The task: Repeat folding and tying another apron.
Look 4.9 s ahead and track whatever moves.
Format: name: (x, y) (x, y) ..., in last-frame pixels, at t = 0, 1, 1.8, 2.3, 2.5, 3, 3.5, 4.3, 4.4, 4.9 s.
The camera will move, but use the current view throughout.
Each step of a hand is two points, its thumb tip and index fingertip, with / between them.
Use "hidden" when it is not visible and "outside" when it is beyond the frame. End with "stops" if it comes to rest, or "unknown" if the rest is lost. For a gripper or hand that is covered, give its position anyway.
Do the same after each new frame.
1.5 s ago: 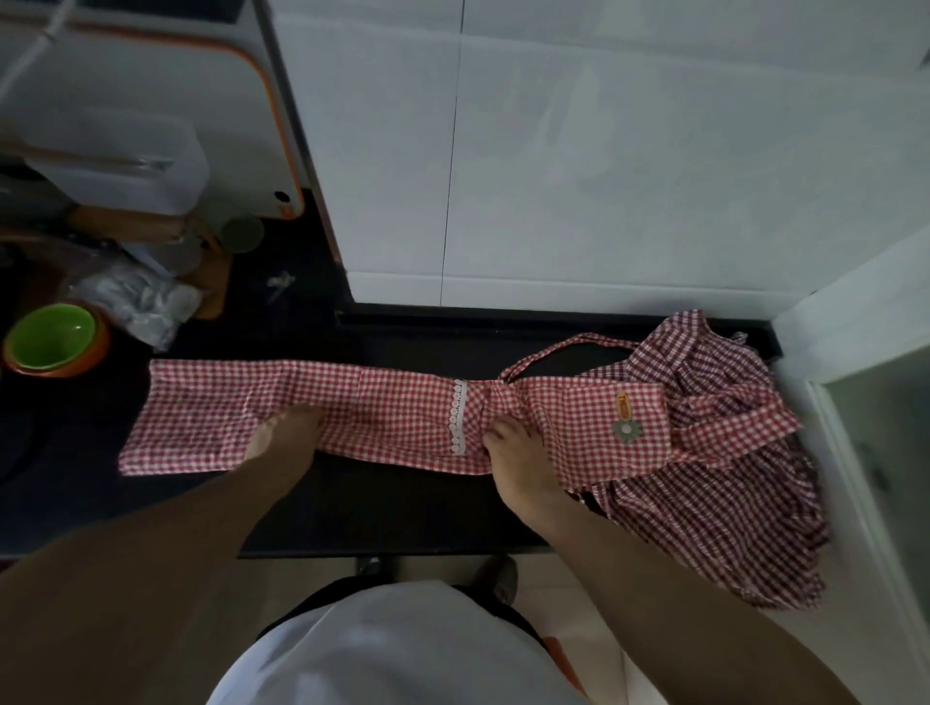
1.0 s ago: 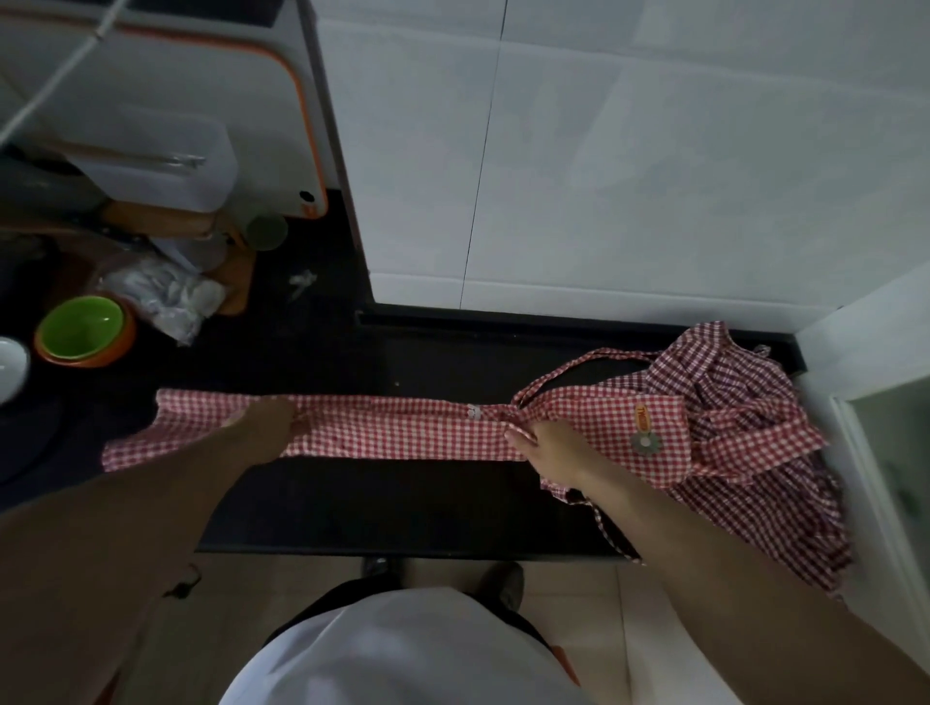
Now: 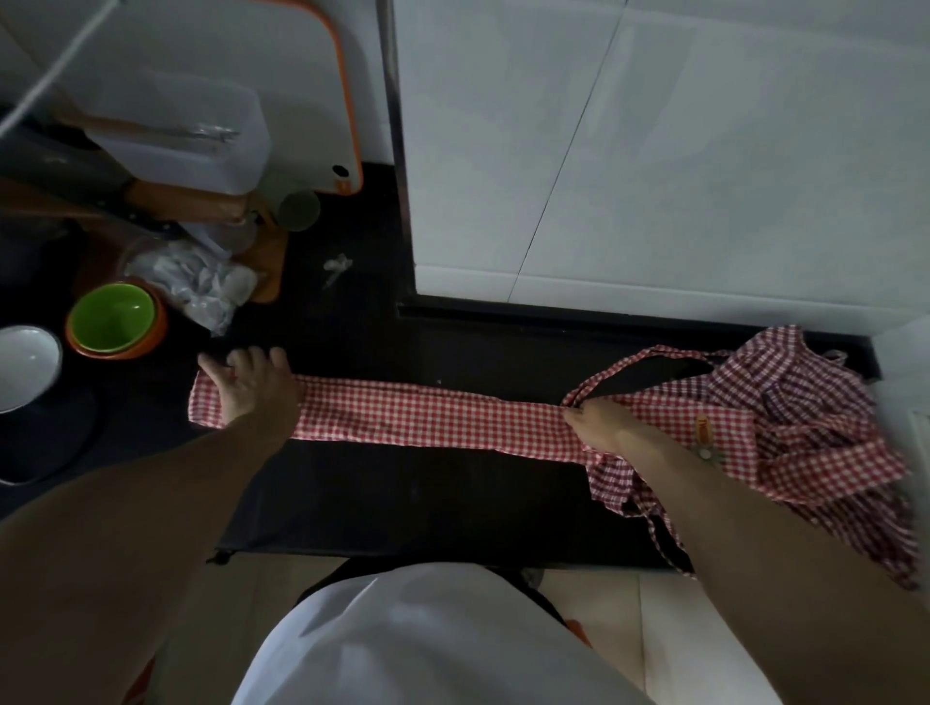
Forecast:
red and white gingham apron with flower patch: (501, 427) (524, 437) (517, 448) (437, 447) (444, 451) (446, 455) (440, 453) (426, 449) (423, 447) (449, 443)
left hand: (279, 385)/(262, 372) (517, 442)/(491, 401) (504, 457)/(464, 414) (505, 451)/(483, 416) (524, 447)/(489, 424) (509, 447)/(480, 428) (533, 444)/(481, 419) (539, 450)/(473, 422) (535, 448)/(470, 420) (529, 450)/(500, 432)
right hand: (565, 406)/(575, 436) (620, 442)/(618, 444) (679, 447)/(686, 467) (666, 471)/(666, 458) (680, 507)/(688, 476) (844, 481)/(841, 472) (874, 460)/(842, 457) (638, 490)/(638, 435) (674, 488)/(668, 446) (785, 492)/(801, 513)

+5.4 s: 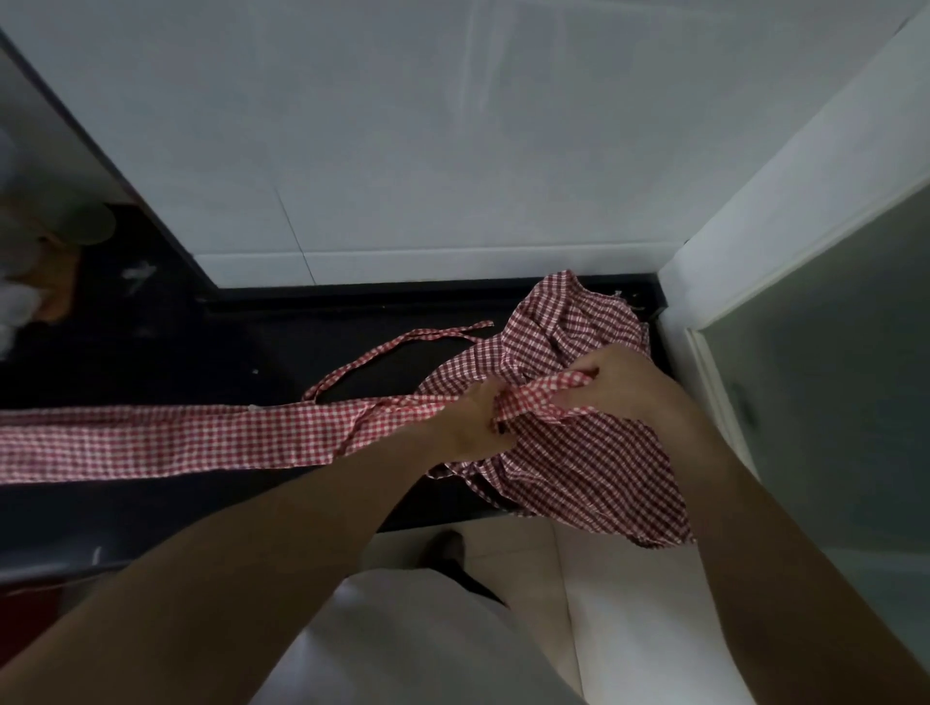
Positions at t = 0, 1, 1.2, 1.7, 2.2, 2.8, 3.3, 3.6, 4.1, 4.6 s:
red and white gingham apron with flower patch: (276, 436) (257, 437) (260, 436) (254, 439) (255, 437) (259, 437) (260, 436) (255, 435) (225, 435) (206, 433)
left hand: (512, 440)/(509, 390) (495, 415)/(490, 414) (494, 403)/(497, 401) (474, 396)/(464, 389) (410, 397)/(365, 377) (420, 423)/(427, 408) (419, 434)/(415, 419) (386, 368)/(412, 399) (373, 403)/(377, 410) (372, 428)/(369, 387)
right hand: (551, 401)/(557, 392) (490, 381)/(499, 349) (493, 375)/(488, 354) (487, 389)/(481, 364) (456, 439)/(449, 433) (456, 423)/(464, 396) (444, 419)/(449, 412) (378, 402)/(388, 392) (390, 435)/(386, 378) (358, 433)/(377, 395)

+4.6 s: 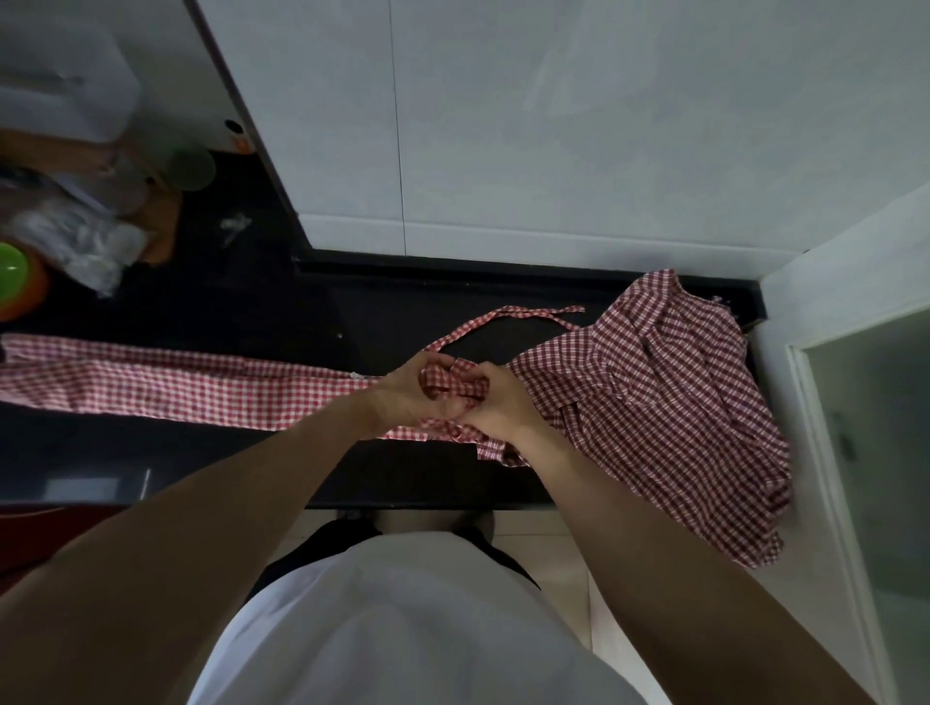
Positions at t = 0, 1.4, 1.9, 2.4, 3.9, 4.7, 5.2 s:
red and white gingham apron with flower patch: (305, 395) (286, 404) (288, 401) (296, 408) (424, 403) (441, 408) (471, 395)
left hand: (473, 414)/(459, 369) (396, 387)/(379, 395) (386, 397)/(374, 401) (405, 402)/(391, 406) (427, 429)/(415, 388) (428, 391)/(400, 390) (438, 402)/(420, 390)
right hand: (442, 412)/(460, 376) (446, 397)/(456, 392) (433, 423)/(450, 405) (439, 415)/(448, 407) (500, 380)/(501, 375) (491, 393)/(514, 383) (533, 376)/(547, 368)

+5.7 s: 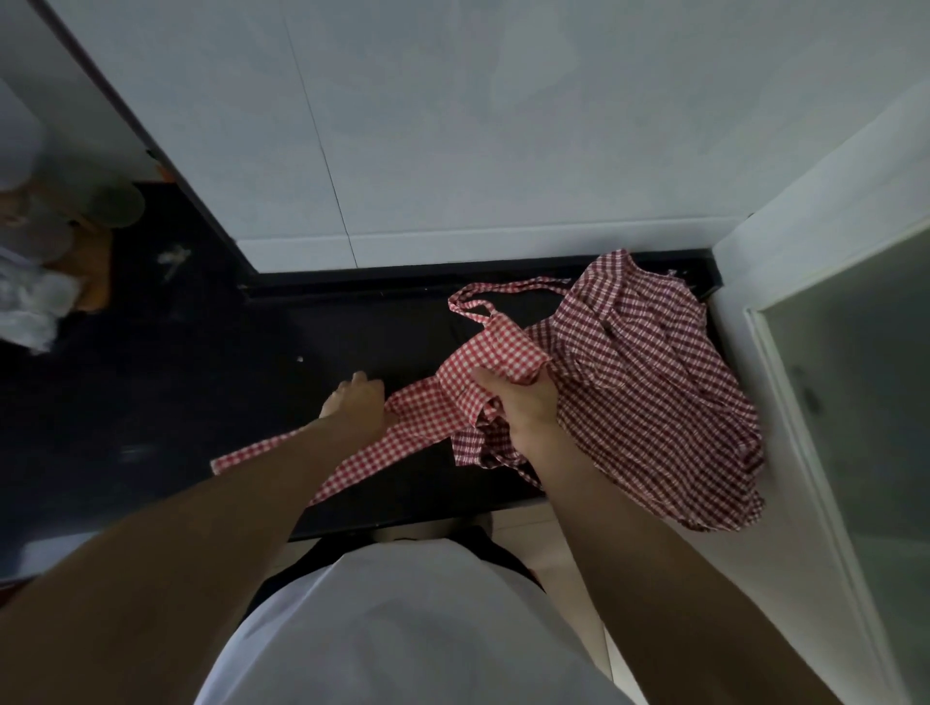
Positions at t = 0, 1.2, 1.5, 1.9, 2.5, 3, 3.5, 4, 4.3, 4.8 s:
red and white gingham apron with flower patch: (450, 392) (625, 318) (642, 355) (644, 393) (694, 381) (649, 388) (614, 389) (639, 353) (643, 348) (623, 383)
left hand: (397, 411)/(375, 400) (573, 392)/(578, 372) (516, 398)/(495, 401) (508, 364)/(504, 341) (680, 377)/(674, 389) (669, 376)/(632, 363) (627, 382)/(588, 341) (614, 378)/(606, 376) (626, 287)/(649, 344) (604, 415)/(627, 365)
right hand: (473, 366)/(509, 350) (775, 230)/(726, 250) (845, 292)/(796, 312) (788, 382)/(750, 397) (733, 384)/(760, 376) (652, 407)/(668, 363) (624, 389)/(642, 377) (675, 348)/(720, 322) (623, 395)/(656, 351) (665, 355)/(676, 336)

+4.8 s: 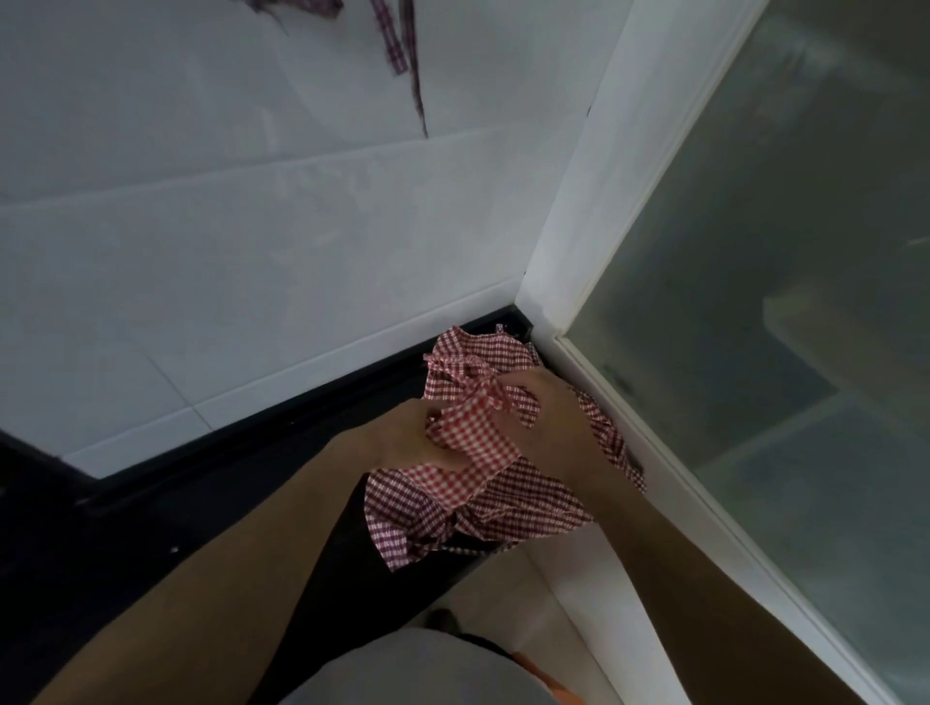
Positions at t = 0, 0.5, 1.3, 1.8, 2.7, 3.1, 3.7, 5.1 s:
red and white gingham apron with flower patch: (474, 433) (437, 388) (445, 368) (451, 378) (418, 408) (412, 451) (414, 449) (414, 484)
left hand: (469, 466)/(474, 418) (433, 374)/(432, 385) (412, 390)/(437, 386) (426, 396)/(430, 377) (412, 401)/(409, 384) (432, 464)/(411, 457) (412, 461)/(404, 442) (403, 465)/(393, 480)
right hand: (490, 400)/(494, 383) (472, 404)/(460, 417) (467, 382)/(470, 394) (455, 375)/(451, 396) (446, 402)/(467, 434) (414, 451)/(424, 477) (438, 428)/(440, 418) (434, 450)/(431, 468)

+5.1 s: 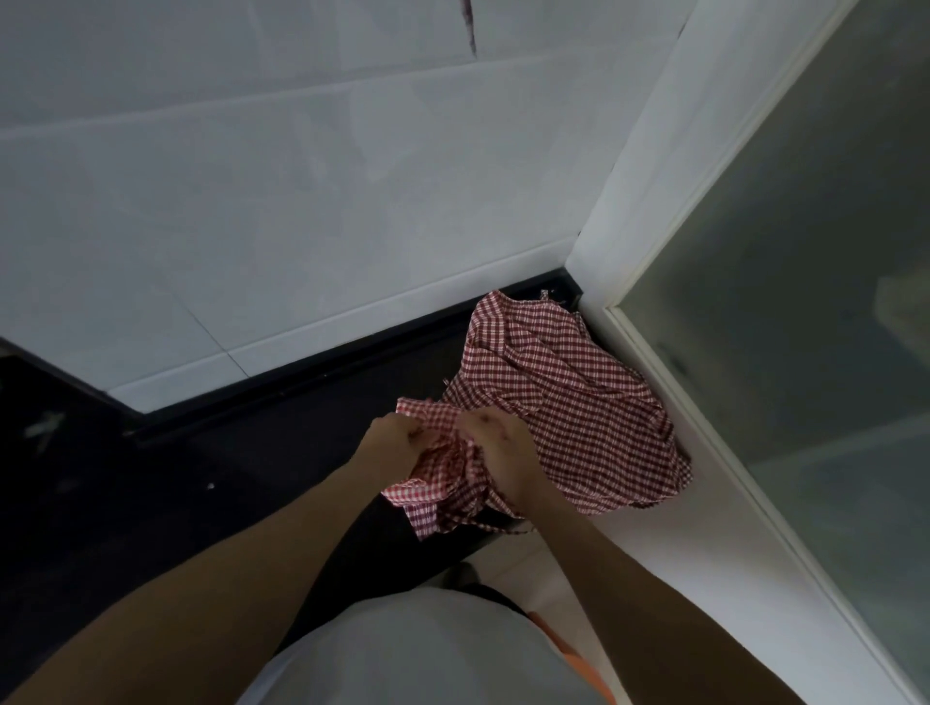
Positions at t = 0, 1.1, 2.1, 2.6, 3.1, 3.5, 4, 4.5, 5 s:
red and white gingham apron with flower patch: (439, 451) (443, 451) (430, 471) (433, 465) (434, 467) (422, 472) (418, 475) (430, 465) (435, 470)
left hand: (430, 429)/(419, 443) (438, 449)/(440, 445) (429, 455)/(426, 443) (432, 451)/(425, 441) (428, 443)/(426, 435) (424, 438)/(414, 437) (423, 439)/(416, 437) (395, 443)/(392, 442) (370, 459)/(363, 456)
right hand: (462, 419)/(458, 437) (486, 389)/(465, 414) (434, 450)/(419, 445) (439, 413)/(452, 441) (442, 432)/(444, 430) (424, 456)/(433, 432) (427, 452)/(437, 448) (449, 457)/(473, 483) (492, 462)/(510, 490)

